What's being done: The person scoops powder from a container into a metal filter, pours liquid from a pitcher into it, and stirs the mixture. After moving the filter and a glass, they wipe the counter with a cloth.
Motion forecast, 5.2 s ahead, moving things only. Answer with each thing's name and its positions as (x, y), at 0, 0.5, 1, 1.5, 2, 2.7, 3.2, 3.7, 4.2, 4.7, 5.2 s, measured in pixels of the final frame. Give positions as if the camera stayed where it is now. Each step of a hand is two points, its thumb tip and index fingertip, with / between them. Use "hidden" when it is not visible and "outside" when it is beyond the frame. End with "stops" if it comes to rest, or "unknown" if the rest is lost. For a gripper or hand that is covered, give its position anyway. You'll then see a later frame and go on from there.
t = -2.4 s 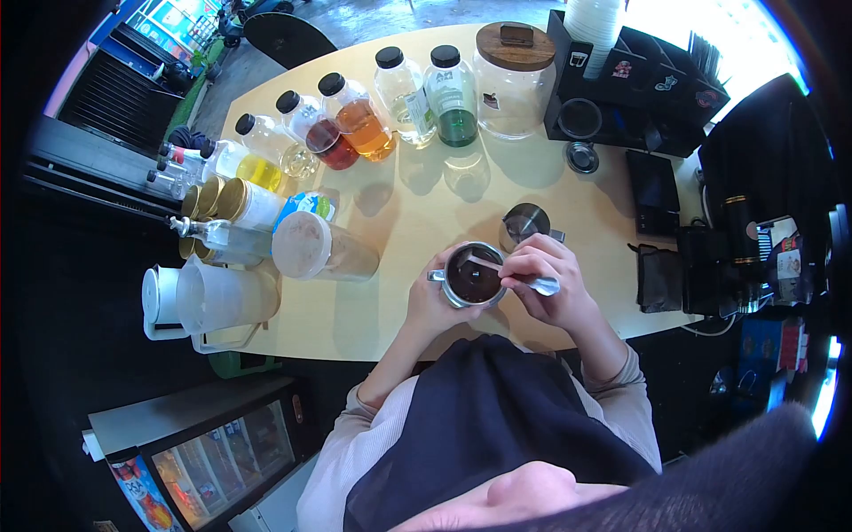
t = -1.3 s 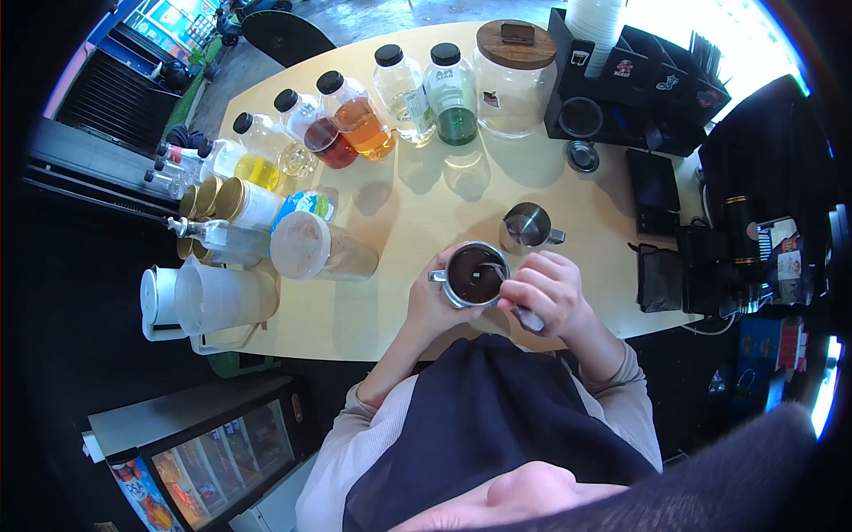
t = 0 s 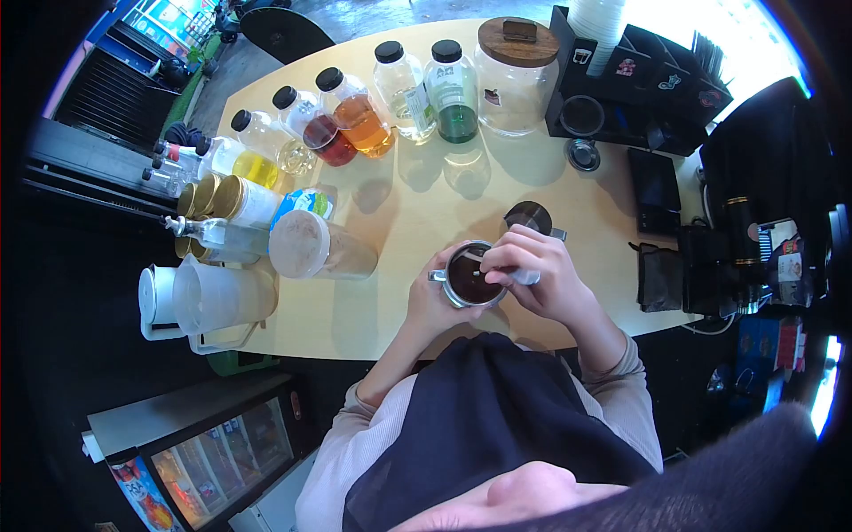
long metal spoon: (503, 269) (496, 252) (450, 235) (462, 261) (502, 268) (481, 235) (505, 248) (516, 279) (517, 284) (520, 307) (520, 313)
right hand: (483, 277)/(493, 263) (498, 245)/(493, 248) (455, 249)/(470, 243) (463, 274)/(471, 256) (502, 275)/(497, 268) (464, 243)/(479, 246) (506, 245)/(498, 248) (505, 277)/(508, 274) (525, 275)/(513, 284) (502, 304)/(509, 300) (507, 307)/(508, 303)

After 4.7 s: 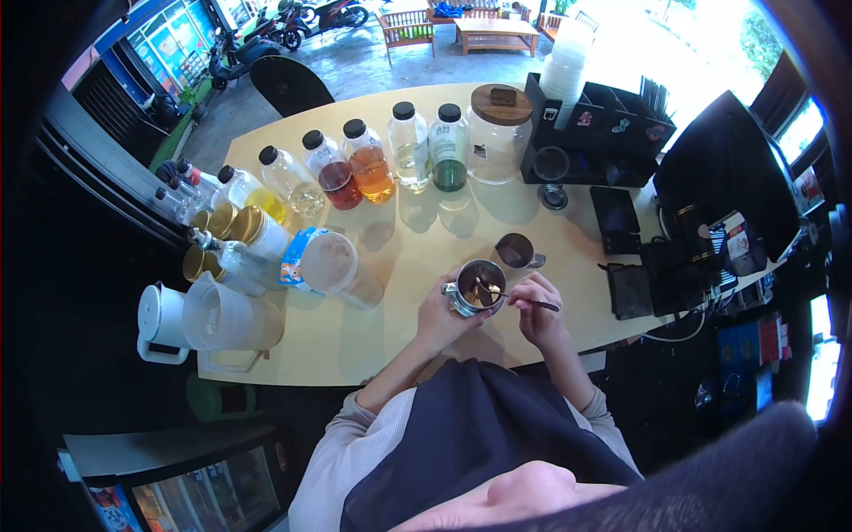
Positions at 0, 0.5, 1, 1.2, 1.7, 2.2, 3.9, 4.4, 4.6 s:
long metal spoon: (520, 299) (520, 305) (537, 292) (540, 276) (513, 271) (536, 271) hidden (535, 275) (534, 276)
left hand: (488, 312)/(467, 268) (486, 312)/(465, 269) (486, 308)/(464, 273) (485, 309)/(464, 273) (484, 311)/(464, 273) (455, 281)/(461, 264) (447, 265)/(463, 270) (443, 264)/(462, 267) (441, 260)/(462, 263)
right hand: (507, 298)/(511, 296) (509, 302)/(511, 298) (554, 286)/(541, 288) (557, 270)/(544, 271) (508, 266)/(505, 269) (549, 266)/(538, 266) unknown

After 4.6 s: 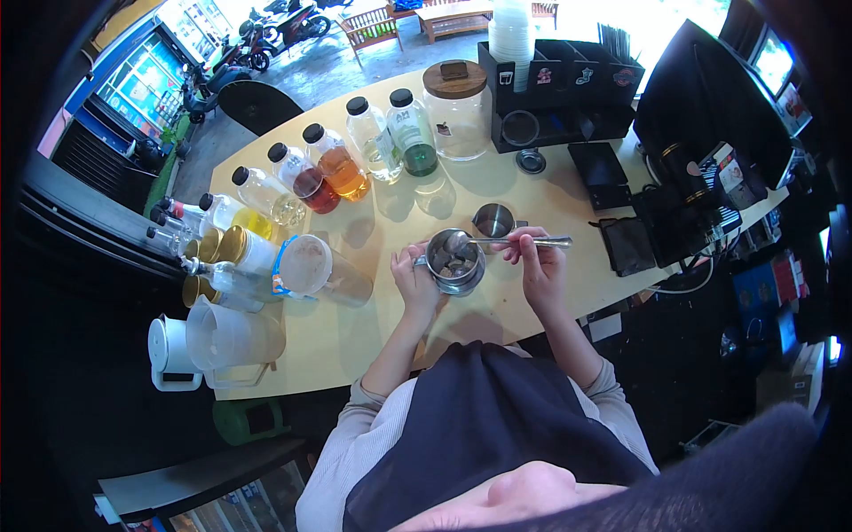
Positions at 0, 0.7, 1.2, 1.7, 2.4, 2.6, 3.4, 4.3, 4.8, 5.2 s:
metal coffee filter with handle: (454, 261) (441, 246) (456, 249) (457, 251) (456, 260) (457, 261) (453, 227) (452, 241) (455, 255) (459, 237)
long metal spoon: (507, 241) (508, 242) (518, 244) (518, 245) (514, 255) (517, 256) (522, 229) (514, 227) (516, 236) (523, 225)
left hand: (413, 243)/(438, 243) (391, 229)/(424, 224) (408, 229)/(436, 230) (415, 233)/(437, 235) (417, 244)/(436, 244) (418, 246)/(438, 246) (408, 210)/(430, 212) (409, 224)/(430, 226) (414, 237)/(435, 235) (415, 215)/(439, 218)
right hand: (523, 233)/(509, 234) (535, 237)/(509, 234) (543, 237)/(515, 235) (543, 236)/(515, 235) (544, 245)/(524, 246) (547, 248)/(527, 248) (558, 226)/(537, 223) (550, 217)/(527, 218) (550, 226)/(529, 227) (558, 220)/(540, 218)

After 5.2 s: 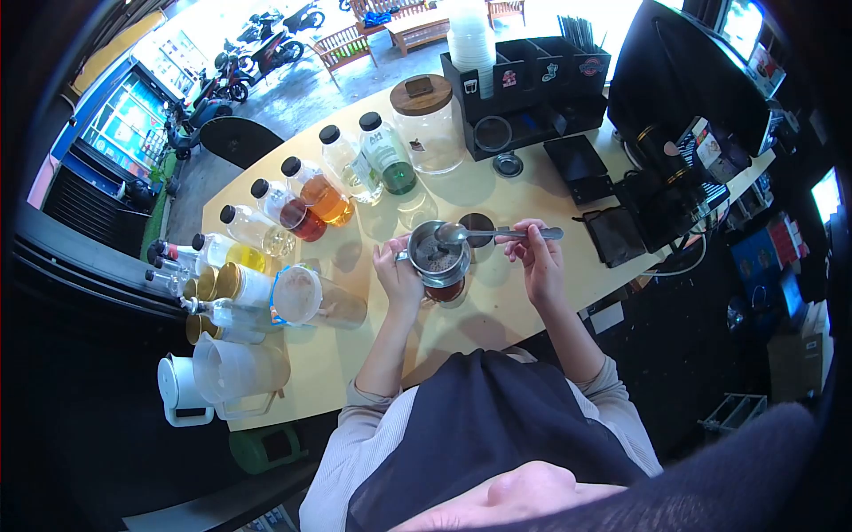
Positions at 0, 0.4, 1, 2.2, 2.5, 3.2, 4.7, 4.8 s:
metal coffee filter with handle: (439, 251) (458, 225) (470, 224) (474, 228) (475, 227) (474, 227) (493, 222) (496, 220)
long metal spoon: (499, 233) (512, 215) (519, 212) (509, 217) (507, 214) (503, 225) (511, 249) (511, 249)
small steel pitcher: (475, 229) (475, 229) (475, 229) (475, 229) (475, 229) (475, 229) (495, 240) (497, 238)
left hand: (393, 236)/(419, 235) (418, 197)/(445, 202) (439, 192)/(465, 200) (447, 200)/(463, 207) (448, 200)/(463, 208) (451, 212)/(462, 202) (445, 205)/(464, 211) (443, 204)/(462, 209)
right hand: (534, 223)/(515, 223) (544, 210)/(531, 209) (545, 209)/(534, 208) (518, 222)/(518, 217) (519, 220)/(517, 217) (517, 237)/(511, 230) (508, 246)/(517, 239) (510, 244)/(520, 236)

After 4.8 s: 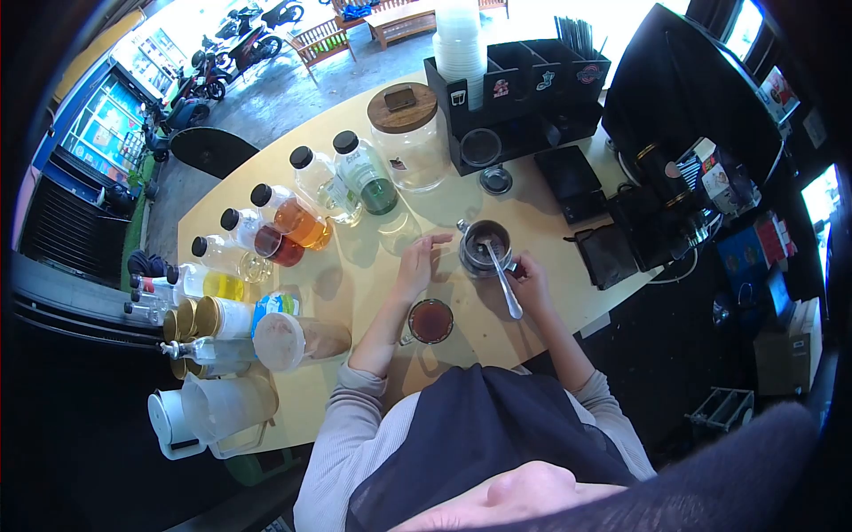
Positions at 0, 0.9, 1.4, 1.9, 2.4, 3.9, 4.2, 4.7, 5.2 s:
metal coffee filter with handle: (485, 246) (499, 231) stops
long metal spoon: (502, 277) (506, 263) (502, 306) (480, 284) (474, 284) (480, 292) stops
glass mug: (430, 321) (430, 321) (429, 320) (431, 322) (430, 322) (502, 348) (594, 384) (687, 437) (724, 423)
small steel pitcher: (486, 267) (497, 250) stops
left hand: (427, 233)/(448, 234) (380, 292)/(407, 286) (378, 321)/(404, 316) (384, 332)/(413, 330) (388, 331)/(416, 335) (483, 359)/(476, 361) (574, 393)/(560, 385) (672, 438)/(657, 435) (714, 422)/(702, 424)
right hand: (499, 271)/(510, 264) (515, 269)/(507, 281) (509, 326)/(510, 334) (491, 304)/(493, 309) (478, 312)/(485, 295) (480, 362)/(503, 320) (566, 393)/(597, 358) (669, 440)/(696, 423) (710, 423)/(729, 411)

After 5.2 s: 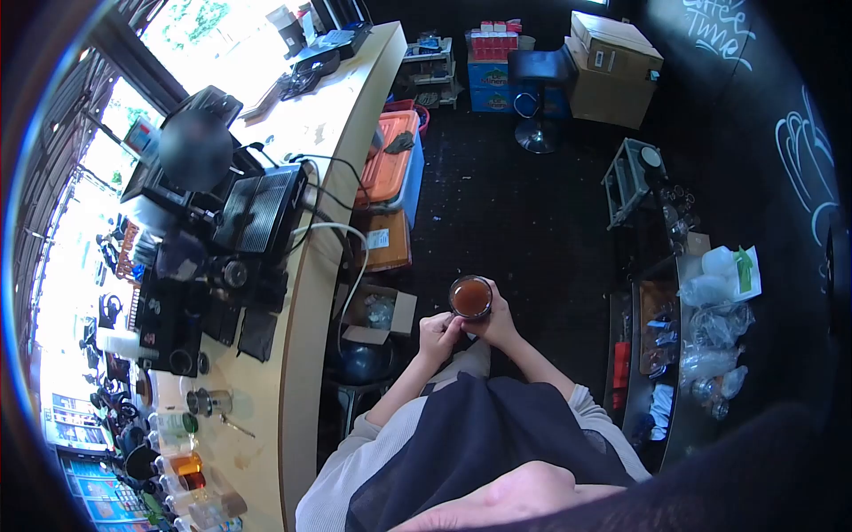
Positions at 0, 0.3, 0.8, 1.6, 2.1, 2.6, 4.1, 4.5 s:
glass mug: (470, 299) (480, 216) (469, 126) (439, 92) (423, 88) (368, 81) (277, 131) (276, 132)
left hand: (460, 313)/(457, 327) (471, 229)/(470, 245) (467, 133)/(467, 146) (437, 96)/(450, 108) (419, 91)/(431, 102) (365, 82)/(376, 92) (271, 134)/(283, 133) (271, 135)/(284, 133)
right hand: (457, 318)/(473, 277) (469, 233)/(481, 196) (462, 145)/(466, 118) (443, 106)/(430, 89) (426, 97)/(413, 85) (370, 90)/(360, 78) (286, 134)/(272, 136) (286, 134)/(272, 139)

